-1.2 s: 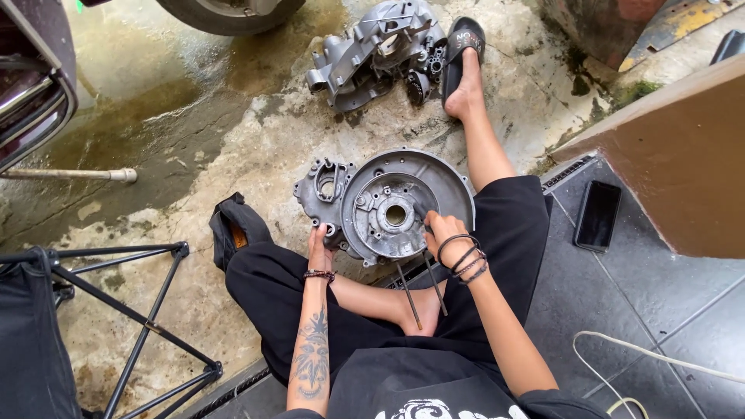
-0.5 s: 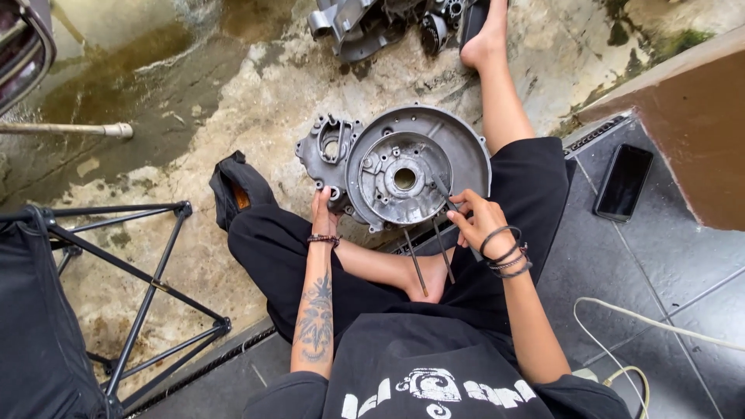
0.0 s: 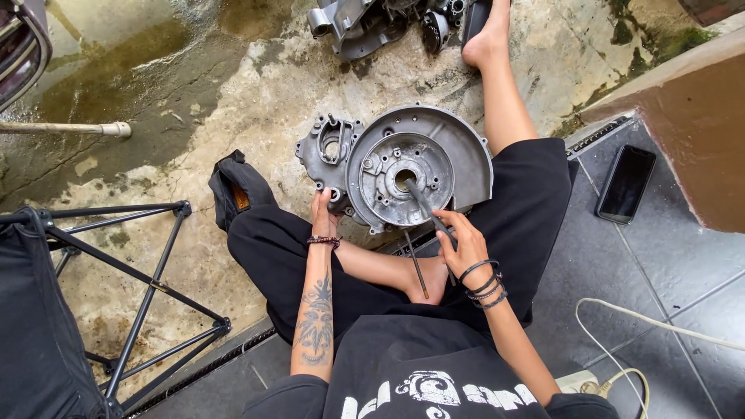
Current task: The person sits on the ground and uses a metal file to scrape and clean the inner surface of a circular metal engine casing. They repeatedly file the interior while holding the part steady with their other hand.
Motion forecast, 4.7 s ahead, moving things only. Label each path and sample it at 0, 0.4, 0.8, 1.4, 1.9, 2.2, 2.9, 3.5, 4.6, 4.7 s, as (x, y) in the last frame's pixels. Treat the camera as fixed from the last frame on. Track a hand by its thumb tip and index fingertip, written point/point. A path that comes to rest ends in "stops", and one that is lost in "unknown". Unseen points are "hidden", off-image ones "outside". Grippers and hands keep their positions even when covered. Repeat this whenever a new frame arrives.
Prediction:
metal file: (426, 207) (433, 189) (437, 205) (441, 211) (440, 206) (439, 194) (435, 169) (438, 168) (440, 169) (448, 182)
right hand: (441, 231)/(435, 210) (444, 214)/(434, 192) (445, 233)/(440, 214) (444, 229)/(440, 213) (443, 226)/(440, 212) (442, 212)/(440, 196) (441, 188)/(439, 176) (442, 190)/(441, 178) (444, 192)/(443, 178) (450, 200)/(449, 186)

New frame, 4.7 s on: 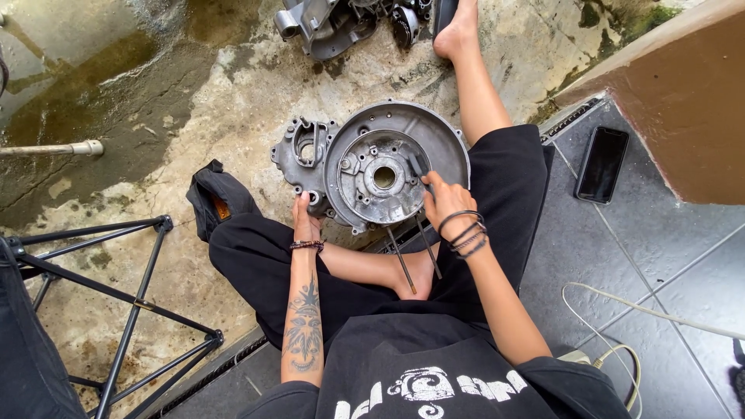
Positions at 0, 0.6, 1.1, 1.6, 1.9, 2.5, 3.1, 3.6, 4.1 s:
metal file: (421, 177) (425, 178) (425, 179) (422, 177) (421, 168) (409, 186) (411, 183) (367, 185) (362, 156)
left hand: (300, 198)/(301, 190) (301, 198)/(301, 190) (301, 196)/(300, 188) (302, 196)/(302, 189) (302, 198)/(300, 190) (306, 186)/(293, 181) (373, 216)/(356, 193) (366, 210)/(363, 183) (366, 185)/(360, 162)
right hand: (425, 194)/(423, 181) (430, 195)/(428, 183) (428, 199)/(426, 185) (425, 194)/(424, 182) (426, 189)/(424, 176) (412, 214)/(419, 189) (416, 219)/(422, 189) (443, 306)/(438, 290) outside

